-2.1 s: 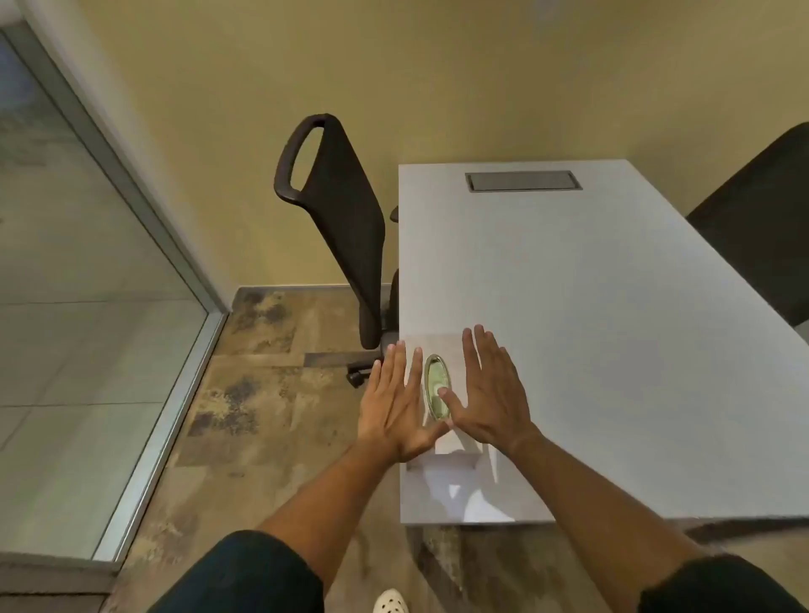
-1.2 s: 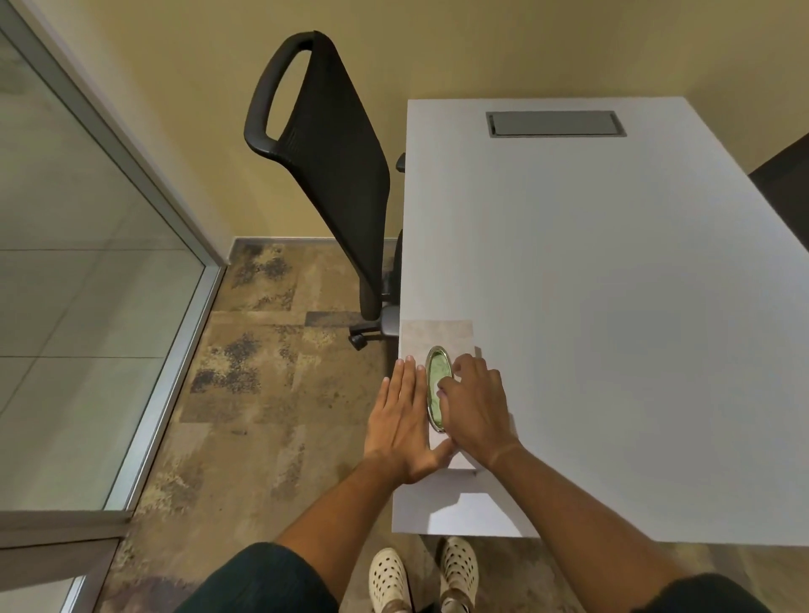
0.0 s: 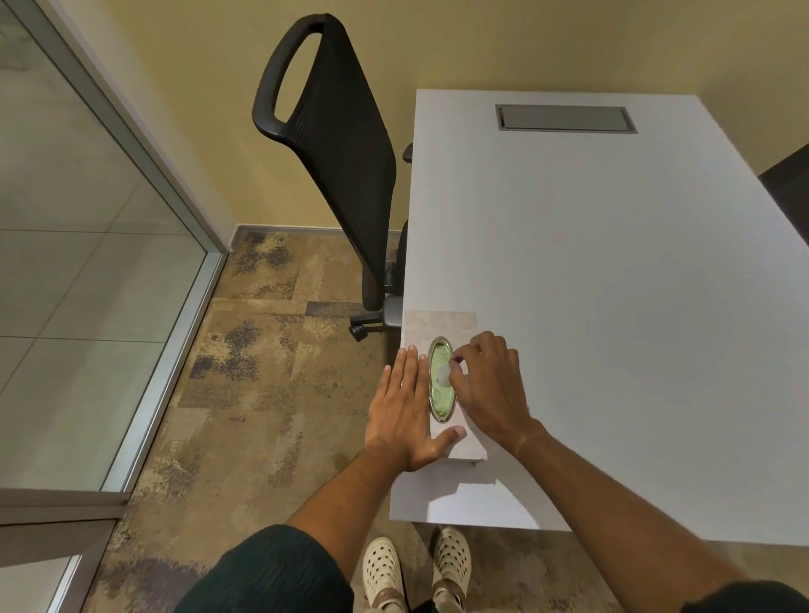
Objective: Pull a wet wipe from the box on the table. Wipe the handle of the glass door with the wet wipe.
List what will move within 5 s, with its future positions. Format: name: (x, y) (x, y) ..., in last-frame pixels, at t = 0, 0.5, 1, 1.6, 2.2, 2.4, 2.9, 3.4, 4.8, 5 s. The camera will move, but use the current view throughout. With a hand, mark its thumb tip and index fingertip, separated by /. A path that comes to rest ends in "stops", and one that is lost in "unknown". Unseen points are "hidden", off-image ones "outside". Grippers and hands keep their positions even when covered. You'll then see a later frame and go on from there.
white wet wipe: (445, 373) (457, 344) (467, 356) (444, 322) (311, 353) (236, 397) outside outside outside outside
left hand: (468, 424)/(426, 355) (466, 425)/(423, 354) (465, 425)/(421, 356) (443, 416)/(391, 350) (337, 448)/(254, 389) (275, 485)/(172, 436) outside outside unknown
right hand: (450, 362)/(461, 357) (493, 323)/(486, 327) (495, 320)/(484, 318) (440, 328)/(442, 301) (318, 383)/(302, 350) (249, 419)/(221, 393) outside outside outside outside

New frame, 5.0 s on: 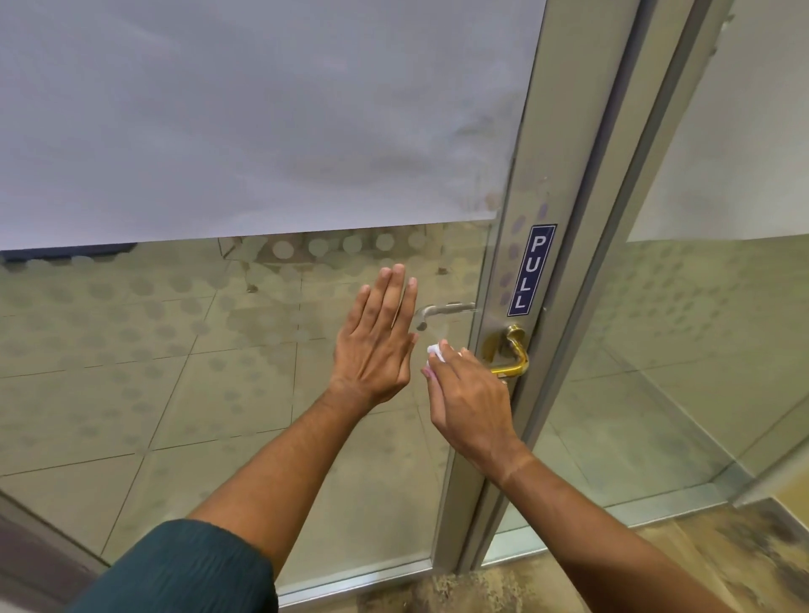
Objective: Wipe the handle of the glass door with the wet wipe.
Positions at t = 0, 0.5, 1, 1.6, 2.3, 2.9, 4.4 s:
white wet wipe: (435, 354) (430, 356) (455, 371) (510, 349) (521, 359) (469, 396) (533, 336)
left hand: (409, 328)/(404, 274) (421, 312)/(411, 261) (422, 312)/(411, 262) (422, 312)/(411, 262) (423, 313)/(411, 262) (424, 314)/(413, 263) (430, 305)/(415, 251)
right hand: (433, 372)/(438, 350) (443, 390)/(435, 353) (480, 383)/(462, 363) (521, 381)/(508, 349) (522, 340)/(521, 340) (474, 385)/(473, 379) (533, 339)/(534, 321)

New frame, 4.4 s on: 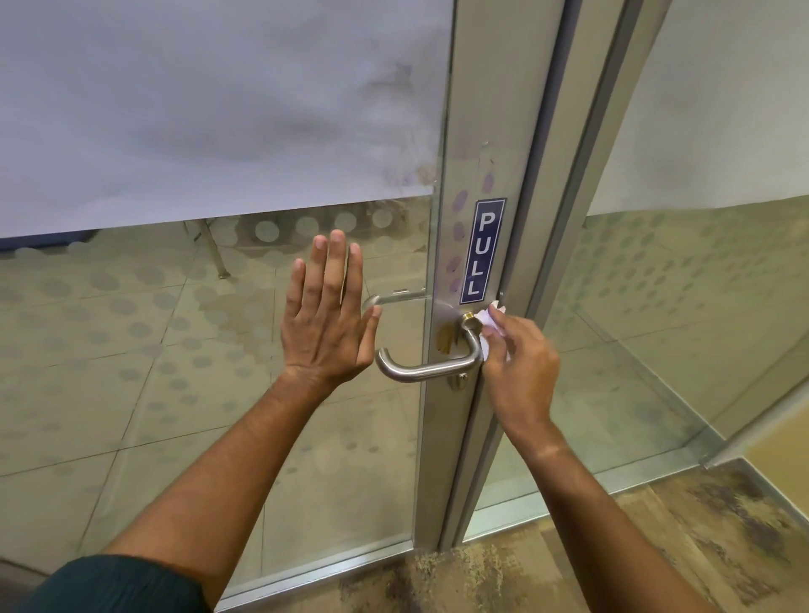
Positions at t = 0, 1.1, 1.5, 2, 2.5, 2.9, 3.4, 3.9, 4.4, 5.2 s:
white wet wipe: (488, 325) (470, 318) (480, 323) (481, 323) (483, 341) (481, 334) (460, 359) (443, 351) (435, 334) (437, 321)
left hand: (371, 296)/(342, 236) (383, 299)/(349, 240) (385, 300)/(347, 239) (386, 301)/(347, 240) (390, 303)/(349, 241) stops
right hand: (487, 328)/(489, 308) (471, 322)/(477, 306) (474, 322)/(479, 319) (484, 339)/(491, 317) (466, 365)/(472, 342) (480, 336)/(488, 320) (466, 364)/(466, 360) (441, 375)/(449, 354) (403, 381)/(442, 330) (401, 374)/(442, 320)

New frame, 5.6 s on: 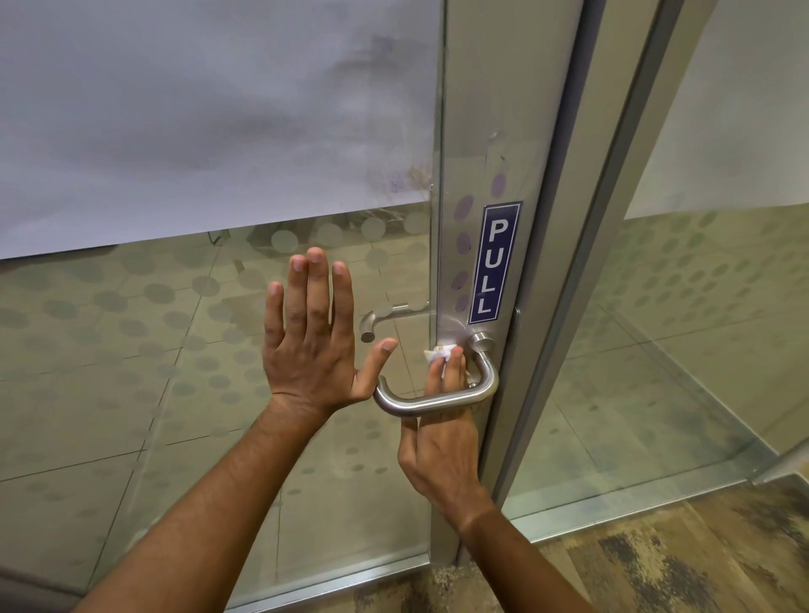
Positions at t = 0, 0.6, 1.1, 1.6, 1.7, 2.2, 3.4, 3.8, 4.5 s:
white wet wipe: (441, 355) (442, 351) (461, 379) (498, 361) (500, 353) (478, 378) (499, 349) (489, 353) (505, 383)
right hand: (407, 407)/(445, 348) (413, 408)/(444, 351) (458, 394)/(458, 401) (486, 375)/(498, 354) (485, 374)/(498, 348) (476, 390)/(472, 390) (499, 366)/(497, 338) (487, 371)/(490, 346) (534, 380)/(507, 374)

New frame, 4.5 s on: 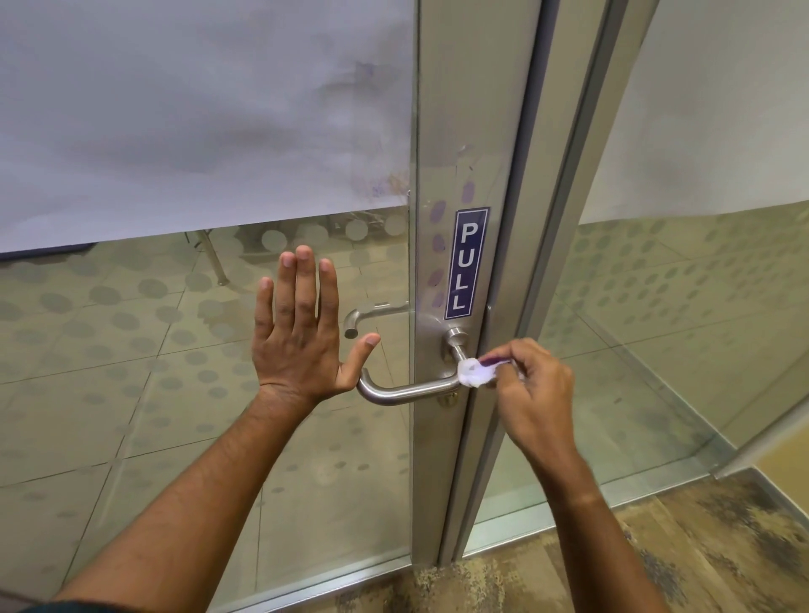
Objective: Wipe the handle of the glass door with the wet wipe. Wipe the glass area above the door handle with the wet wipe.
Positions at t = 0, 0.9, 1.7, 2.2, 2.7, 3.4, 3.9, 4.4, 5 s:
white wet wipe: (477, 372) (447, 372) (451, 377) (479, 358) (447, 374) (492, 329) (486, 193) (474, 193) (478, 187)
left hand: (372, 323)/(319, 254) (370, 321)/(318, 252) (370, 318)/(311, 251) (374, 322)/(319, 253) (372, 319)/(313, 253) (370, 325)/(318, 249) (381, 255)/(315, 161) (381, 250)/(318, 157) (376, 243)/(319, 159)
right hand: (503, 369)/(479, 364) (445, 376)/(444, 358) (470, 378)/(467, 364) (475, 372)/(490, 347) (443, 409)/(437, 375) (499, 334)/(506, 307) (501, 215)/(503, 172) (413, 255)/(471, 183) (405, 241)/(469, 177)

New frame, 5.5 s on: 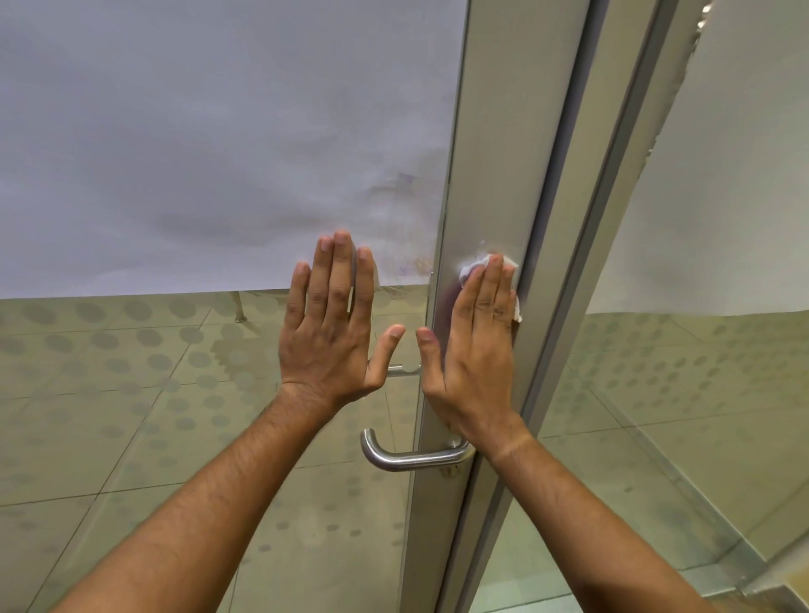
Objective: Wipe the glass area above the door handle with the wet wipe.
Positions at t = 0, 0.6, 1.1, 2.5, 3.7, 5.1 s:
white wet wipe: (490, 273) (484, 298) (468, 332) (468, 320) (456, 378) (451, 374)
right hand: (425, 327)/(479, 272) (434, 340)/(479, 284) (435, 378)/(459, 315) (446, 379)/(447, 319) (456, 426)/(452, 372) (445, 422)/(443, 366)

